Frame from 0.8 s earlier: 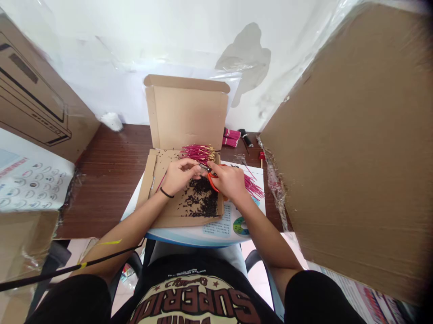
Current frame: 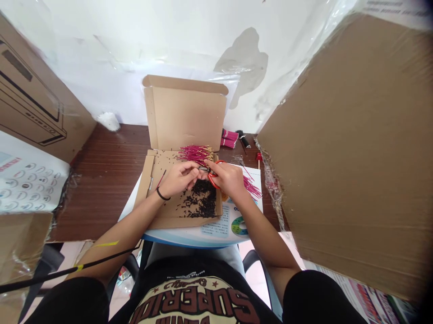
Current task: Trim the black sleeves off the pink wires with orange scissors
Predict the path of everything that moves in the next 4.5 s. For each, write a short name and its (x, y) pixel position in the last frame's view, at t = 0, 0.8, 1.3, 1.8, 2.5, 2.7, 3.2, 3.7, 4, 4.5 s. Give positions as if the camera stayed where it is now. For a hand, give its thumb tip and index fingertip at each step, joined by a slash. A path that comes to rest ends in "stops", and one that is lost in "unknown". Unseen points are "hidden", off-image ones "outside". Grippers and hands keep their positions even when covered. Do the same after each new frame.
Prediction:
orange-handled scissors: (211, 177) (209, 176) (212, 180) (220, 172) (212, 181) (211, 181) (241, 155) (214, 171) (215, 170) (211, 175)
pink wire with black sleeve: (199, 169) (196, 168) (200, 177) (202, 172) (201, 173) (201, 172) (226, 151) hidden hidden hidden
left hand: (203, 170)/(199, 175) (199, 165)/(197, 169) (203, 178)/(194, 183) (206, 170)/(202, 179) (206, 174)/(200, 181) (207, 174)/(197, 180) (207, 181)/(199, 186) (202, 167)/(196, 174) (204, 169)/(196, 175) (194, 173)/(192, 174)
right hand: (204, 171)/(204, 162) (200, 174)/(203, 163) (202, 178)/(202, 166) (205, 171)/(204, 159) (204, 174)/(200, 168) (204, 172)/(201, 167) (229, 153)/(230, 152) (204, 169)/(202, 160) (200, 169)/(199, 155) (205, 171)/(201, 160)

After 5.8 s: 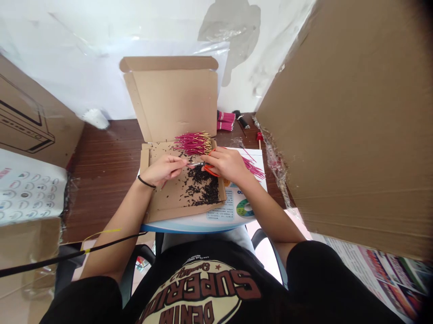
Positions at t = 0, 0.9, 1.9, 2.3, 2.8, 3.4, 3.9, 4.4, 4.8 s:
orange-handled scissors: (207, 168) (206, 170) (205, 171) (204, 171) (210, 163) (213, 158) (215, 159) (208, 168) (203, 169)
pink wire with black sleeve: (189, 164) (189, 166) (190, 165) (189, 164) (190, 158) (197, 159) (199, 162) (196, 161) (195, 160)
left hand: (191, 162)/(192, 169) (190, 164)/(191, 171) (191, 163)/(191, 171) (190, 161)/(191, 168) (191, 156)/(190, 163) (199, 159)/(195, 166) (198, 162)/(197, 172) (196, 160)/(195, 164) (194, 166)/(192, 173)
right hand: (204, 164)/(202, 160) (201, 165)/(201, 161) (198, 171)/(203, 164) (196, 172)/(204, 165) (196, 158)/(200, 155) (198, 158)/(200, 148) (200, 164)/(202, 153) (203, 159)/(198, 158) (198, 163)/(194, 160)

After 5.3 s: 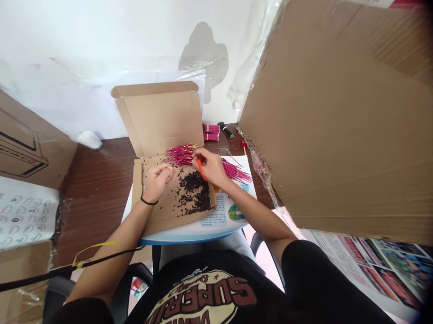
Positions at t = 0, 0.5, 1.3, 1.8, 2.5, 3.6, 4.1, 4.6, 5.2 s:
orange-handled scissors: (200, 167) (196, 173) (198, 174) (198, 175) (201, 170) (198, 175) stops
pink wire with black sleeve: hidden hidden hidden (150, 189) (176, 171) stops
left hand: (174, 170)/(169, 180) (181, 171)/(176, 181) (181, 139)/(180, 140) (152, 174)/(150, 178) (180, 168)/(177, 164) (180, 169)/(177, 163) (180, 170)/(178, 167) (180, 168)/(178, 163) (179, 168)/(180, 163)
right hand: (195, 160)/(193, 157) (182, 173)/(185, 170) (184, 173)/(187, 169) (184, 174)/(186, 171) (189, 167)/(190, 166) (187, 173)/(188, 173) (188, 172)/(189, 171) (188, 170)/(190, 166) (189, 170)/(190, 166)

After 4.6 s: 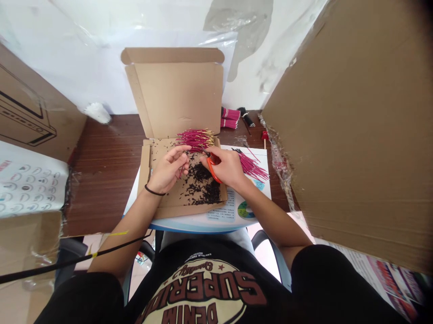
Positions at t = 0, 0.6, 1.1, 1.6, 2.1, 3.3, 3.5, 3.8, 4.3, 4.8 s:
orange-handled scissors: (211, 165) (210, 166) (208, 165) (207, 169) (206, 170) (206, 173) (204, 170) (203, 172) (205, 170) (207, 166)
pink wire with black sleeve: (190, 154) (189, 157) (189, 157) (191, 160) (192, 161) (192, 168) (190, 159) stops
left hand: (192, 155)/(191, 149) (191, 154)/(192, 149) (192, 154)/(191, 150) (195, 159)/(190, 157) (196, 161)/(191, 158) (196, 166)/(192, 172) (192, 159)/(190, 158) (186, 158)/(189, 160) (191, 158)/(187, 157) (188, 154)/(189, 166)
right hand: (201, 158)/(202, 153) (201, 158)/(202, 154) (200, 161)/(200, 155) (195, 167)/(197, 158) (195, 168)/(196, 160) (197, 167)/(196, 160) (194, 166)/(199, 159) (191, 169)/(198, 164) (193, 167)/(198, 158) (200, 164)/(202, 155)

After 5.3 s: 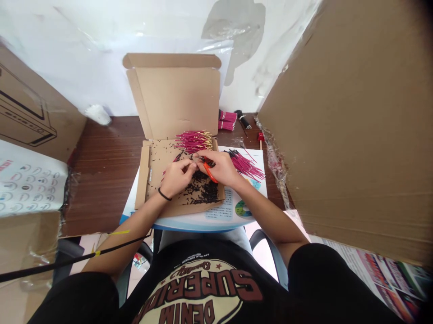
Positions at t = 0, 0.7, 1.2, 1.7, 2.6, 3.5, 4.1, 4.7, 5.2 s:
orange-handled scissors: (208, 168) (206, 166) (208, 163) (214, 160) (213, 162) (213, 164) stops
pink wire with black sleeve: hidden hidden hidden (191, 159) (196, 161) (197, 164) stops
left hand: (195, 164)/(197, 170) (194, 161)/(195, 169) (191, 153)/(190, 161) (195, 159)/(195, 162) (194, 163)/(197, 164) (196, 166)/(199, 171) stops
right hand: (199, 164)/(193, 156) (199, 161)/(196, 157) (200, 160)/(198, 153) (204, 158)/(208, 147) (209, 159)/(208, 153) (208, 161)/(208, 156) (210, 161)/(211, 159) (209, 161)/(212, 159) (206, 166)/(213, 161)

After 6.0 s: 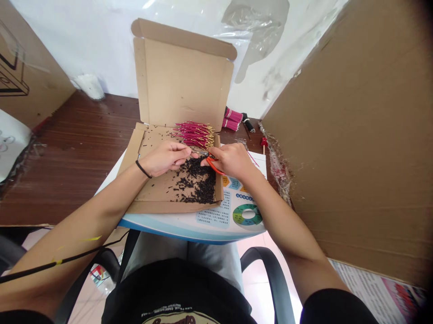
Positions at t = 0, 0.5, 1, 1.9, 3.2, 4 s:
orange-handled scissors: (212, 161) (221, 150) (218, 150) (217, 151) (220, 152) (229, 141)
pink wire with black sleeve: (194, 153) (197, 147) (198, 149) (199, 153) (209, 145) (220, 130)
left hand: (196, 150)/(197, 158) (198, 149)/(193, 155) (201, 150)/(196, 158) (201, 154)/(196, 162) (196, 144)/(194, 148) (187, 147)/(179, 154)
right hand: (200, 162)/(212, 157) (201, 145)/(204, 137) (198, 147)/(202, 137) (199, 153)/(202, 141) (212, 149)/(208, 145) (228, 135)/(224, 125)

